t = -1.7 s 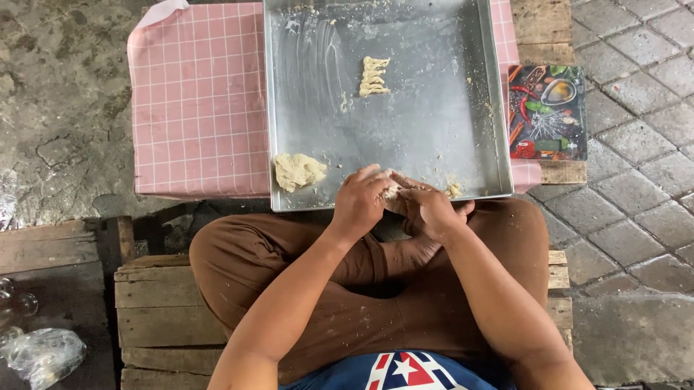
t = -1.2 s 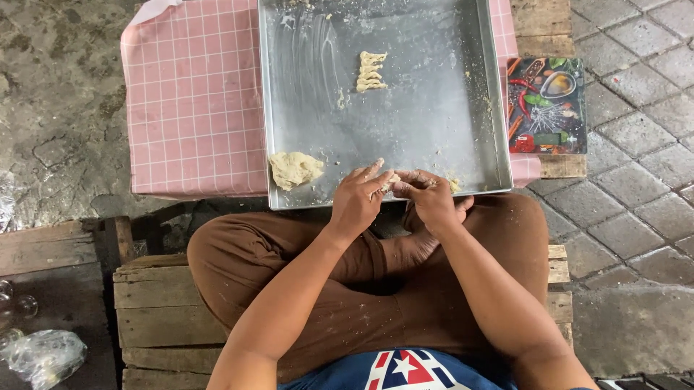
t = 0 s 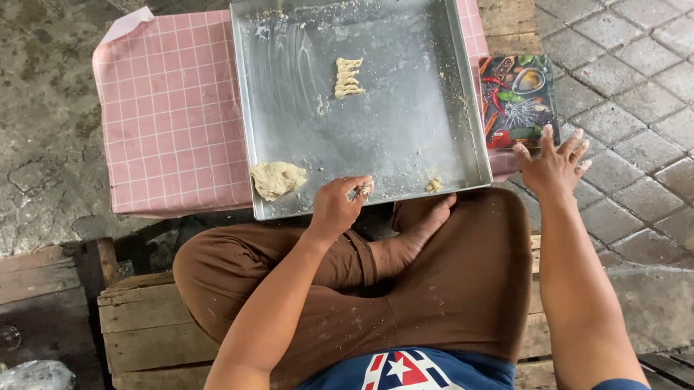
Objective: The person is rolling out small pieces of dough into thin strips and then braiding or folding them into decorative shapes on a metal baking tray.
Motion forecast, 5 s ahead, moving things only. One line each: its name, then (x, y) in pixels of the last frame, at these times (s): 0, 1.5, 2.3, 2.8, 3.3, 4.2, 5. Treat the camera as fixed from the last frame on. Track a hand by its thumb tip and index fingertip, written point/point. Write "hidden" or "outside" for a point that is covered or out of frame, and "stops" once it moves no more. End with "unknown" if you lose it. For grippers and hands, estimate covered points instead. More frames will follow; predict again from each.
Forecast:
left hand: (365, 193)/(369, 177) (368, 195)/(375, 179) (374, 194)/(376, 183) (366, 195)/(368, 157) (369, 198)/(380, 176) (363, 188)/(365, 178) (370, 191)/(374, 180)
right hand: (517, 144)/(551, 125) (553, 166)/(553, 131) (483, 149)/(489, 119) (371, 186)/(373, 166) (386, 181)/(383, 179) (380, 184)/(381, 175) (377, 185)/(377, 176)

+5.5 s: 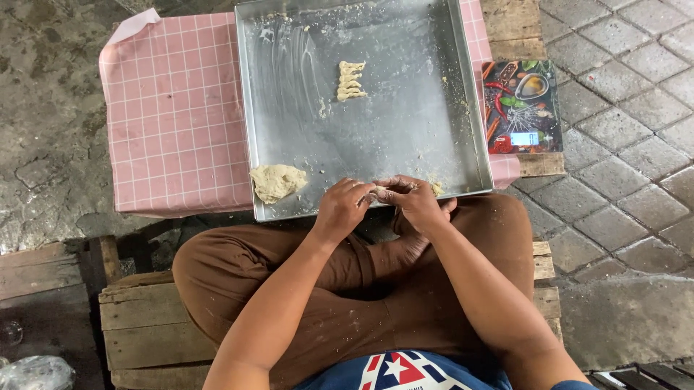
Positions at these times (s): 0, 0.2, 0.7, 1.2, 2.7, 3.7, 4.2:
small piece of dough: (376, 192) (377, 195) (410, 178) (538, 111) (525, 114) (417, 165) (369, 188)
left hand: (370, 195)/(375, 186) (375, 199)/(378, 190) (325, 167)/(322, 163) (272, 174)/(266, 163) (275, 164)/(247, 151) (374, 197)/(371, 170) (361, 196)/(364, 192)
right hand: (377, 192)/(378, 183) (377, 194)/(380, 186) (404, 182)/(409, 174) (537, 112)/(542, 111) (552, 106)/(554, 93) (383, 184)/(388, 183) (374, 193)/(375, 194)

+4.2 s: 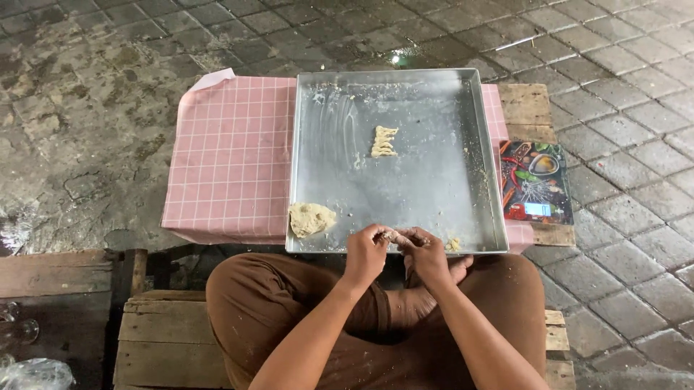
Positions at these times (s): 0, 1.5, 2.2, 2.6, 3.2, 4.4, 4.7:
small piece of dough: (391, 235) (395, 249) (398, 242) (400, 246) (400, 240) (421, 236) hidden
left hand: (387, 239)/(390, 236) (392, 245)/(402, 230) (392, 239)/(401, 231) (394, 244)/(403, 221) (398, 240)/(399, 228) (403, 240)/(400, 223) (354, 210)/(384, 207)
right hand: (398, 238)/(398, 239) (409, 243)/(402, 254) (405, 235)/(398, 242) (407, 234)/(397, 245) (401, 240)/(396, 242) (441, 220)/(430, 233) (410, 239)/(401, 228)

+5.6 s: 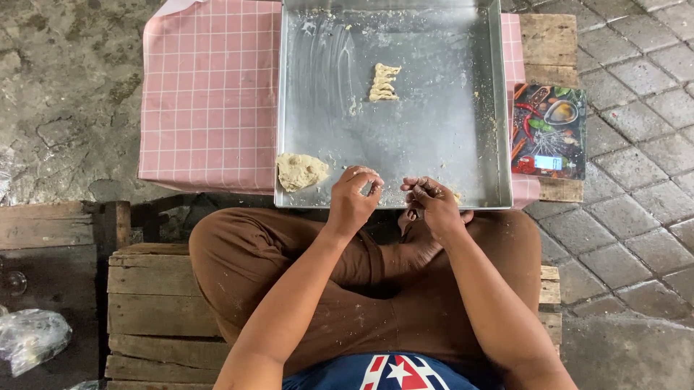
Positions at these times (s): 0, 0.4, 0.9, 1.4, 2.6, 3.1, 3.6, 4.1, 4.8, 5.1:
left hand: (376, 182)/(379, 185) (371, 180)/(380, 179) (377, 214)/(377, 222) (375, 236)/(368, 242) (380, 238)/(374, 241) (378, 239)/(371, 246) (384, 237)/(375, 243) (389, 235)/(375, 251) (394, 232)/(383, 248) (390, 230)/(382, 247)

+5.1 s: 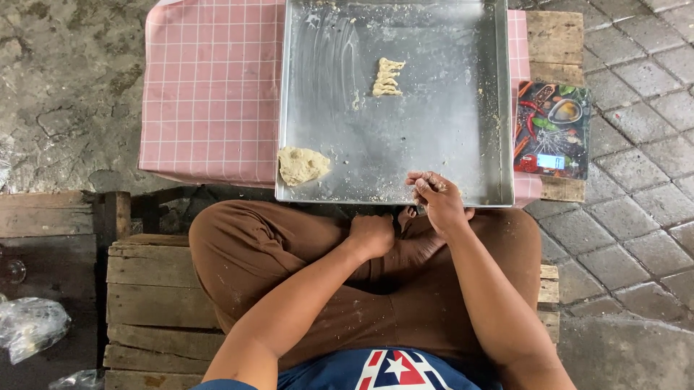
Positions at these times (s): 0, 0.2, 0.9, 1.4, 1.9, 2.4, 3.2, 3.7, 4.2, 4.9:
small piece of dough: hidden hidden hidden hidden hidden hidden (422, 177) (422, 177) (417, 188) (381, 182)
left hand: (391, 226)/(382, 242) (386, 232)/(381, 242) (392, 231)/(386, 243) (390, 237)/(387, 243) (393, 232)/(386, 236) (406, 227)/(390, 235) (393, 223)/(391, 227) (389, 225)/(386, 230) (393, 219)/(389, 226) (372, 166)/(389, 161)
right hand: (419, 181)/(410, 178) (419, 181)/(411, 178) (418, 181)/(410, 178) (419, 180)/(410, 177) (419, 180)/(411, 178) (418, 178)/(410, 180) (420, 188)/(418, 164) (428, 175)/(412, 176) (413, 184)/(412, 184) (396, 196)/(387, 177)

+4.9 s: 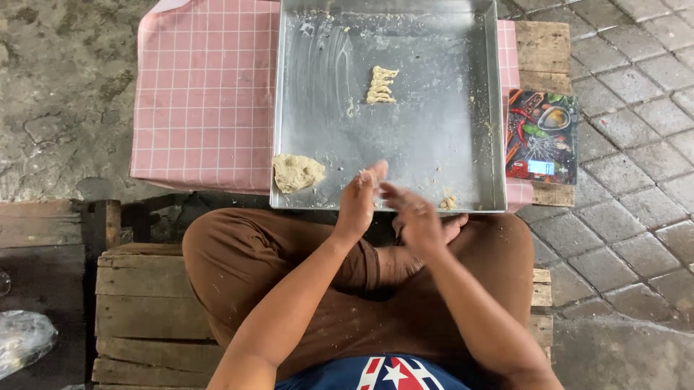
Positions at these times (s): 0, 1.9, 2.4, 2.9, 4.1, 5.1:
small piece of dough: (376, 188) hidden hidden (392, 213) hidden hidden
left hand: (367, 173)/(384, 168) (344, 179)/(348, 142) (379, 208)/(375, 168) (361, 191)/(394, 168) (385, 203)/(382, 173) (368, 179)/(377, 152)
right hand: (391, 202)/(382, 184) (379, 211)/(383, 172) (409, 194)/(402, 153) (436, 165)/(410, 135) (393, 211)/(391, 199) (362, 234)/(359, 187)

